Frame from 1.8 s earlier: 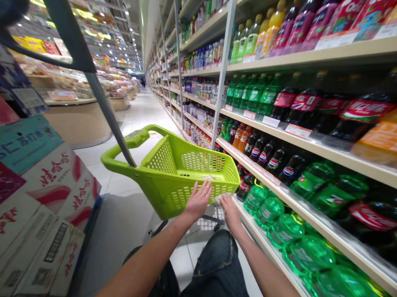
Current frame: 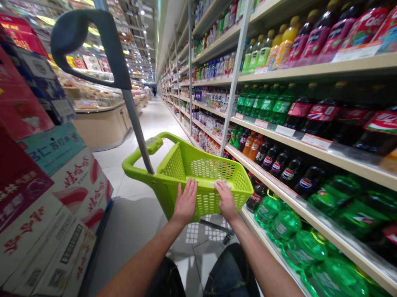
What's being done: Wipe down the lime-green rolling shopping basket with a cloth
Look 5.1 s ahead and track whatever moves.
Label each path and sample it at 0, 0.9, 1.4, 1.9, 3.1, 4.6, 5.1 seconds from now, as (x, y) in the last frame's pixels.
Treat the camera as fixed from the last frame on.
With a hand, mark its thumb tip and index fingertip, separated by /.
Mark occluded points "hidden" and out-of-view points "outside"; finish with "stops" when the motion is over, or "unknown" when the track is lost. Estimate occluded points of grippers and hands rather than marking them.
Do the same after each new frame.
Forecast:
lime-green rolling shopping basket: (194, 179) (195, 179) (196, 179) (196, 180) (205, 184) (197, 179) (193, 178)
small white cloth: (221, 184) (239, 185) (239, 185) (237, 185) (229, 185) (237, 185) (220, 188)
right hand: (224, 195)/(215, 185) (242, 194)/(236, 183) (240, 192)/(234, 182) (239, 193)/(232, 182) (232, 194)/(230, 185) (241, 194)/(234, 184) (227, 192)/(219, 181)

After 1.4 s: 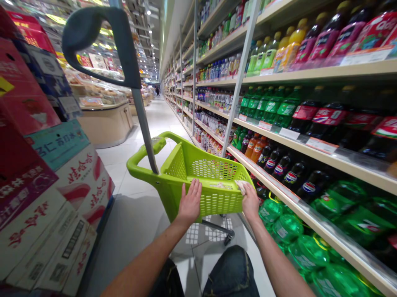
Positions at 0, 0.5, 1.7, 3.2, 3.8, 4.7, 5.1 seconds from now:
lime-green rolling shopping basket: (198, 180) (198, 181) (207, 185) (199, 179) (196, 179) stops
small white cloth: (241, 186) (239, 187) (231, 187) (239, 187) (222, 189) (240, 187) (247, 186)
right hand: (243, 194)/(237, 184) (241, 195)/(235, 184) (234, 196)/(232, 187) (243, 196)/(236, 186) (229, 194)/(222, 182) unknown

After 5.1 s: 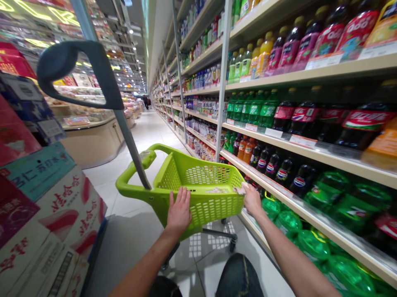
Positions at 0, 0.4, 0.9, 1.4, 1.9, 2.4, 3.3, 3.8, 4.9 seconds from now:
lime-green rolling shopping basket: (187, 189) (189, 189) (191, 189) (192, 190) (194, 189) (194, 189) (194, 191) (196, 192) (193, 196)
small white cloth: (241, 189) (229, 193) (231, 192) (226, 193) (231, 191) (231, 192) (219, 191) (223, 188) (154, 157)
left hand: (189, 209)/(189, 191) (189, 211)/(190, 191) (192, 211)/(193, 191) (193, 210)/(195, 191) (196, 211)/(200, 193) (195, 211)/(200, 192) (196, 211)/(199, 192) (185, 207)/(185, 189) (142, 203)/(145, 185)
right hand: (245, 194)/(237, 185) (236, 198)/(227, 188) (238, 196)/(229, 187) (233, 197)/(224, 189) (236, 198)/(227, 190) (236, 198)/(227, 190) (225, 197)/(216, 187) (225, 193)/(216, 183) (161, 167)/(149, 158)

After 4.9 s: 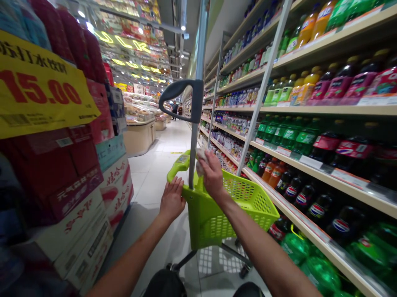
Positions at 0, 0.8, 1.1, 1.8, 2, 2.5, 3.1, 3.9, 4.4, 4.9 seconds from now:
small white cloth: (201, 159) (196, 196) (198, 210) (209, 196) (235, 203) (240, 203) (239, 206) (260, 214) (261, 231) (253, 216)
left hand: (180, 195)/(184, 181) (182, 200)/(190, 184) (182, 199)/(190, 184) (202, 207)/(207, 192) (205, 208)/(209, 193) (216, 210)/(219, 196) (224, 214)/(226, 199) (222, 217)/(224, 200) (217, 219)/(221, 199) (218, 219)/(222, 201)
right hand: (204, 169)/(198, 160) (197, 211)/(188, 206) (200, 221)/(192, 214) (219, 204)/(211, 193) (237, 209)/(229, 196) (243, 211)/(235, 199) (245, 213)/(237, 200) (266, 215)/(261, 201) (262, 230)/(259, 219) (257, 222)/(252, 210)

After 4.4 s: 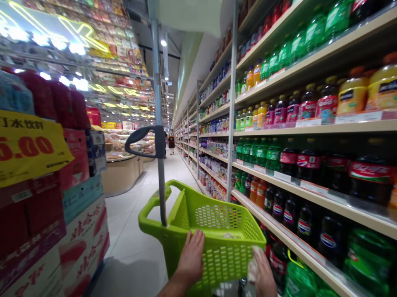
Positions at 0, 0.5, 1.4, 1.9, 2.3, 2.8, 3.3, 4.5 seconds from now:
small white cloth: (254, 266) (240, 248) (209, 250) (200, 255) (171, 251) (177, 243) (229, 239) (209, 238)
left hand: (200, 261)/(204, 233) (200, 260)/(204, 235) (193, 278)/(200, 255) (175, 284)/(183, 258) (153, 290)/(166, 260) (162, 259)/(170, 237) (181, 247)/(186, 228) (151, 232)/(152, 222)
right hand: (255, 264)/(250, 249) (246, 255)/(239, 240) (214, 263)/(207, 248) (202, 266)/(194, 254) (175, 261)/(167, 253) (183, 245)/(176, 232) (230, 241)/(223, 227) (214, 244)/(207, 228)

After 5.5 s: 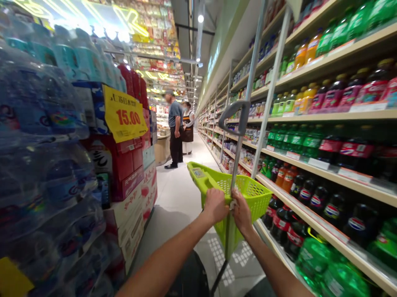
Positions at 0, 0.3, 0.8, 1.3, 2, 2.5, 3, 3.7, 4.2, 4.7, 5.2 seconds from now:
lime-green rolling shopping basket: (234, 200) (229, 200) (226, 203) (227, 205) (231, 205) (229, 204) (229, 203) (229, 203) (231, 203) stops
small white cloth: (233, 201) (241, 205) (253, 194) (249, 210) hidden hidden hidden (217, 178) (228, 183) (207, 178) (207, 179)
left hand: (225, 204)/(222, 194) (228, 207)/(222, 193) (229, 195)/(223, 185) (255, 201)/(254, 194) (255, 208)/(255, 202) (258, 204)/(258, 200) (260, 205)/(261, 201) (217, 184)/(220, 180) (225, 186)/(227, 185) (208, 181)/(211, 179) (206, 182)/(211, 180)
right hand: (236, 206)/(231, 195) (246, 205)/(239, 198) (256, 196)/(250, 185) (251, 182)/(250, 175) (259, 184)/(258, 177) (263, 187)/(262, 177) (268, 190)/(267, 179) (258, 195)/(256, 184) (260, 199)/(256, 188) (266, 200)/(261, 190) (267, 201)/(262, 191)

